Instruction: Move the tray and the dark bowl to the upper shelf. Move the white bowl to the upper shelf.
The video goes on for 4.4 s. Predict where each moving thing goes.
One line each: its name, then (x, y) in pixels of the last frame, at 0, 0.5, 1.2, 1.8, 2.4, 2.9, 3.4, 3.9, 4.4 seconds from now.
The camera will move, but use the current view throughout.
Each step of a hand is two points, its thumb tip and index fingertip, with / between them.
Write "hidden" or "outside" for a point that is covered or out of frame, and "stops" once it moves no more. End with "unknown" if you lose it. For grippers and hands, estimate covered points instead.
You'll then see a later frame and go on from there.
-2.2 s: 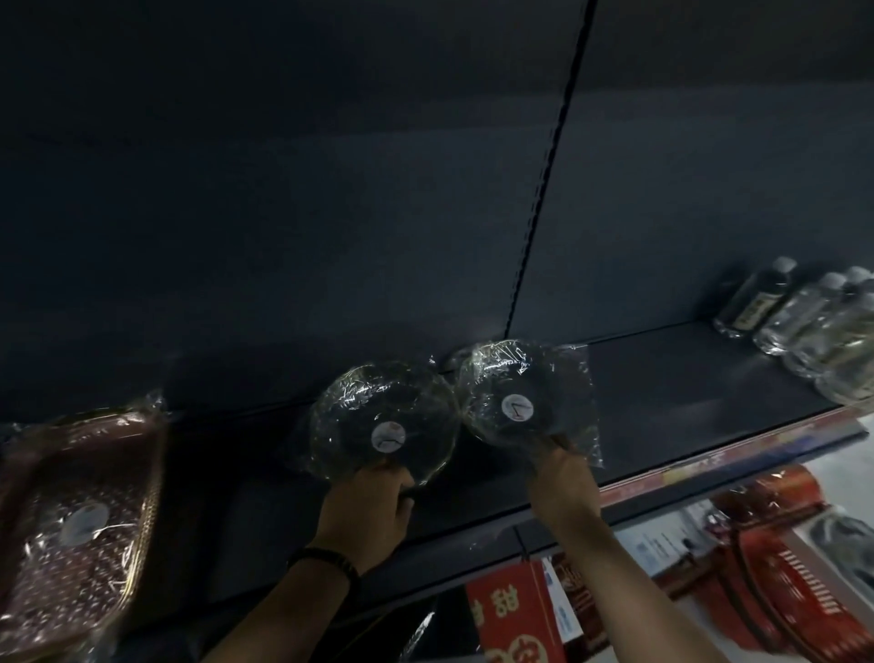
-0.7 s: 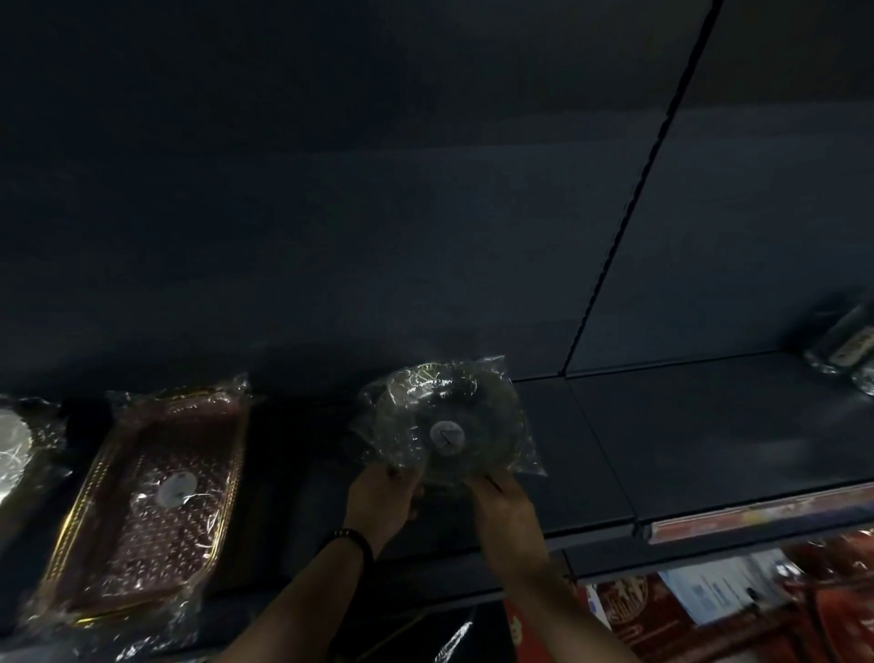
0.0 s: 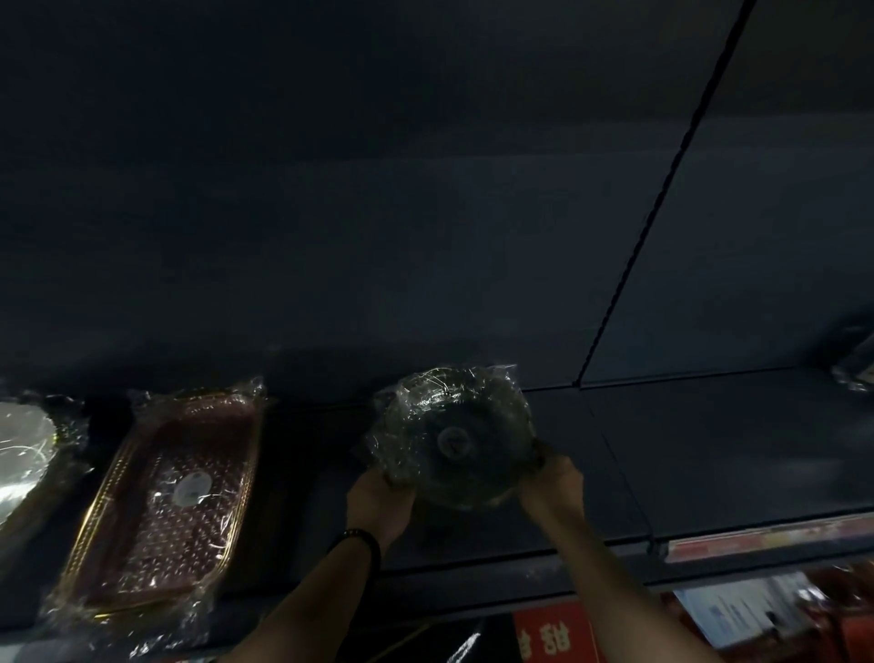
dark green glass bowl in plastic wrap: (455, 436) (377, 449) (346, 447) stops
dark green glass bowl in plastic wrap: (452, 443) (377, 456) (350, 452) stops
left hand: (414, 481)/(414, 488) (335, 512)/(325, 512) (298, 606)/(300, 612) outside outside outside outside (372, 629)/(373, 616) (390, 596)/(388, 579)
right hand: (530, 464)/(518, 462) (441, 468)/(440, 477) (422, 529)/(424, 537) outside outside outside/(390, 659) outside (427, 599)/(429, 575) (434, 548)/(446, 530)

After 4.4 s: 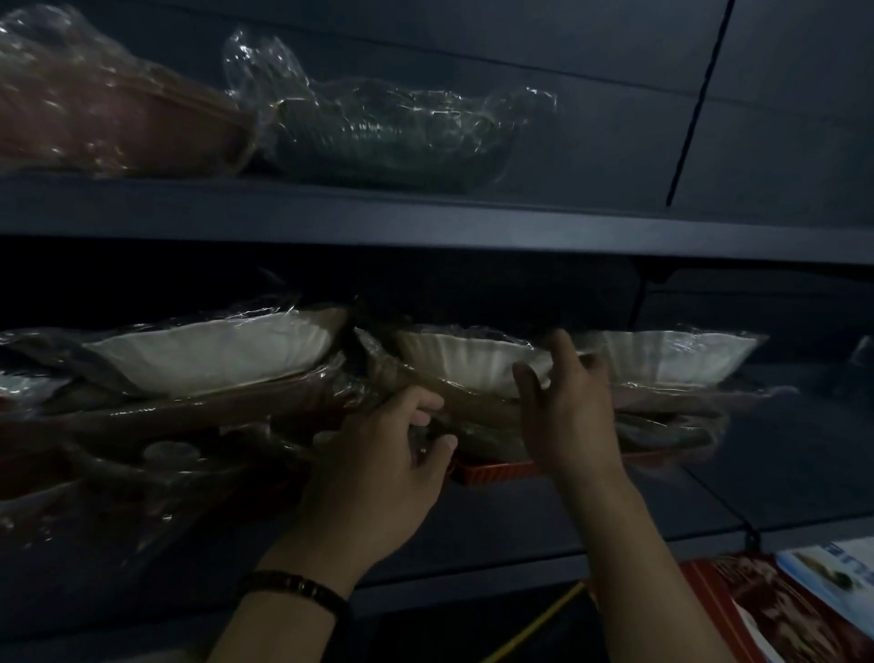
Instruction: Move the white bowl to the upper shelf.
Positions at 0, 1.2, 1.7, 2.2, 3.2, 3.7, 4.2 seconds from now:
white scalloped bowl in plastic wrap: (471, 360) (284, 559) hidden hidden outside outside outside
left hand: (452, 431)/(446, 400) outside/(35, 553) unknown
right hand: (521, 365)/(539, 338) outside unknown

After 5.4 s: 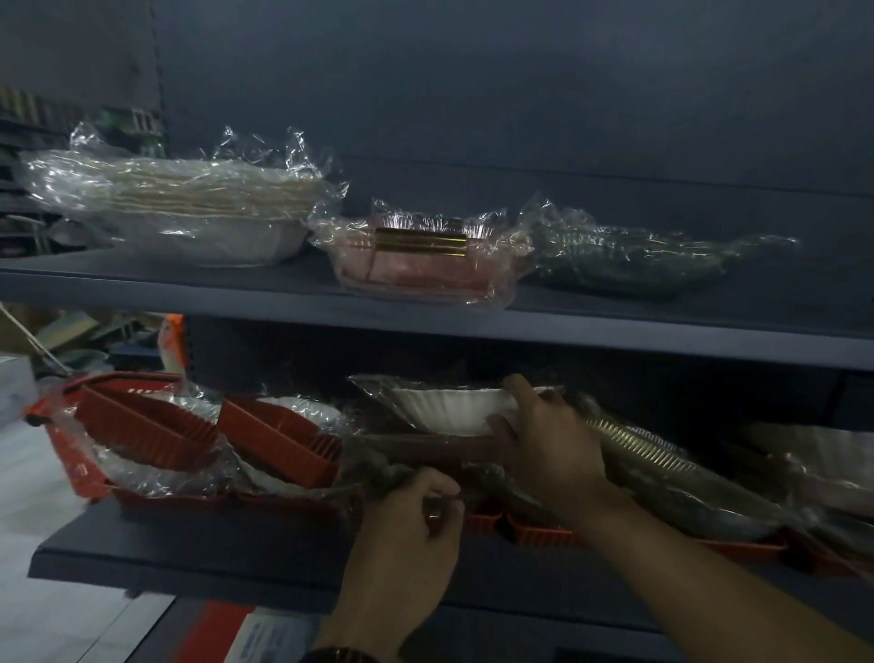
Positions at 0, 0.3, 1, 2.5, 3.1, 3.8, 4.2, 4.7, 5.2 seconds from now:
white scalloped bowl in plastic wrap: (457, 407) (457, 408) (434, 456) outside (192, 97) (216, 179) (218, 174) (232, 174) (232, 174)
left hand: (458, 497)/(461, 495) (449, 499)/(452, 487) (373, 497)/(350, 469) unknown
right hand: (493, 417)/(502, 386) (502, 416)/(510, 413) (503, 547)/(501, 519) outside (208, 56)/(252, 78) (243, 165)/(279, 195) (279, 148)/(283, 162) (437, 259)/(431, 265) (837, 575)/(840, 576)

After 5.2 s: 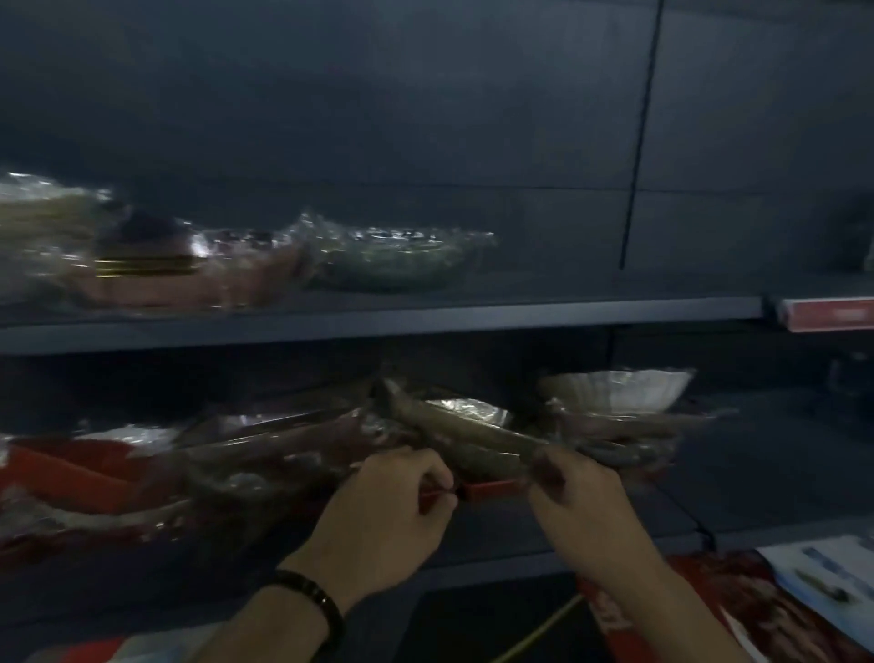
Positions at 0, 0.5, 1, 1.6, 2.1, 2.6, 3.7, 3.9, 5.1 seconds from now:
white scalloped bowl in plastic wrap: (617, 391) (644, 386) (637, 389) (623, 397) (569, 416) (345, 435) outside outside outside
left hand: (458, 493)/(456, 481) (591, 407)/(588, 384) (594, 381)/(590, 384) (592, 411)/(592, 402) (535, 453)/(544, 433) (248, 529)/(235, 493) outside outside outside
right hand: (522, 482)/(522, 482) (628, 470)/(631, 442) (630, 458)/(639, 435) (676, 428)/(714, 388) (639, 455)/(653, 422) (443, 507)/(480, 457) outside outside outside

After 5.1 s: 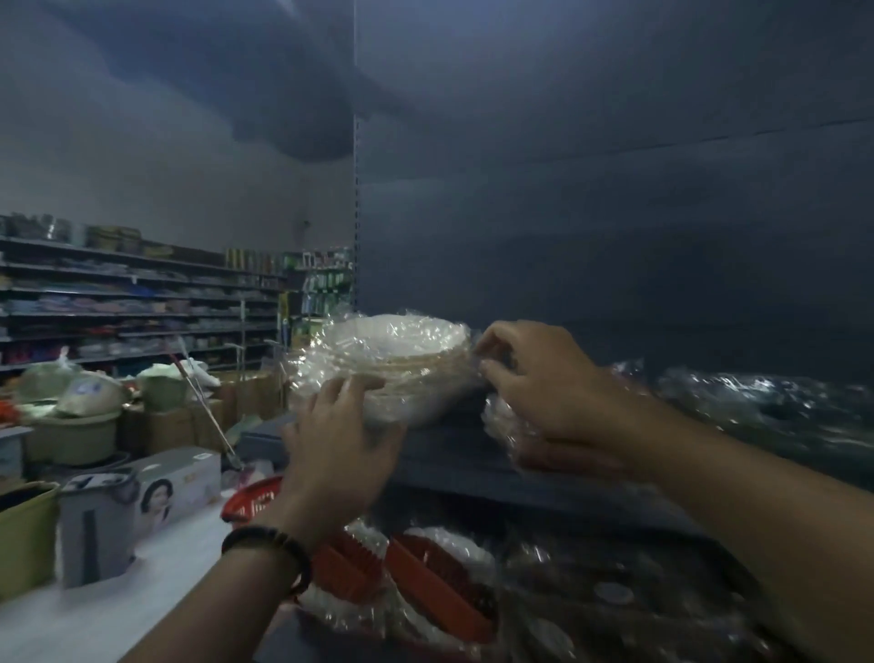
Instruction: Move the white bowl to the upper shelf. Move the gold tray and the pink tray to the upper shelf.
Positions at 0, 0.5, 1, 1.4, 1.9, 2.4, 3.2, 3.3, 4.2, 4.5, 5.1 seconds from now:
gold translucent tray in plastic wrap: outside outside outside outside outside outside outside outside hidden outside (596, 401)
left hand: (405, 417)/(388, 383) outside outside outside outside outside outside outside unknown
right hand: (488, 362)/(478, 357) outside outside outside outside outside outside outside unknown

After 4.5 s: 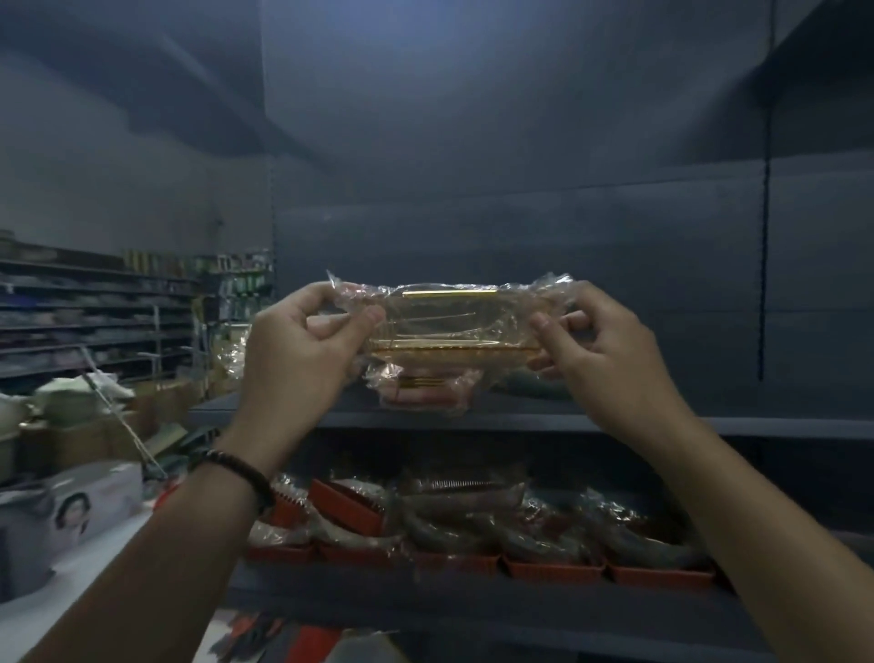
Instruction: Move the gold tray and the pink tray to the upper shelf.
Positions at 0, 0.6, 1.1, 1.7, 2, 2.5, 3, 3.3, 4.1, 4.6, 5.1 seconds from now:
gold translucent tray in plastic wrap: (451, 328) (420, 357) (425, 364) stops
pink translucent tray in plastic wrap: (462, 489) (462, 489) (462, 489) (462, 489) (462, 489) (462, 489) (462, 489) (462, 489) (478, 505) (478, 520) (473, 520)
left hand: (379, 309)/(371, 307) (375, 349)/(371, 347) (382, 356)/(381, 355) (386, 368)/(385, 365) (382, 373)/(384, 381) (384, 410)/(367, 393) (462, 545)/(462, 534) (460, 543)/(459, 530) (504, 554)/(487, 515) (469, 550)/(441, 531) (437, 548)/(422, 541)
right hand: (535, 312)/(533, 314) (464, 349)/(469, 351) (463, 356)/(464, 352) (467, 364)/(463, 369) (464, 370)/(468, 382) (501, 407)/(498, 405) (516, 521)/(514, 497) (511, 512)/(509, 473) (496, 525)/(491, 506) (550, 536)/(541, 505) (537, 528)/(533, 514)

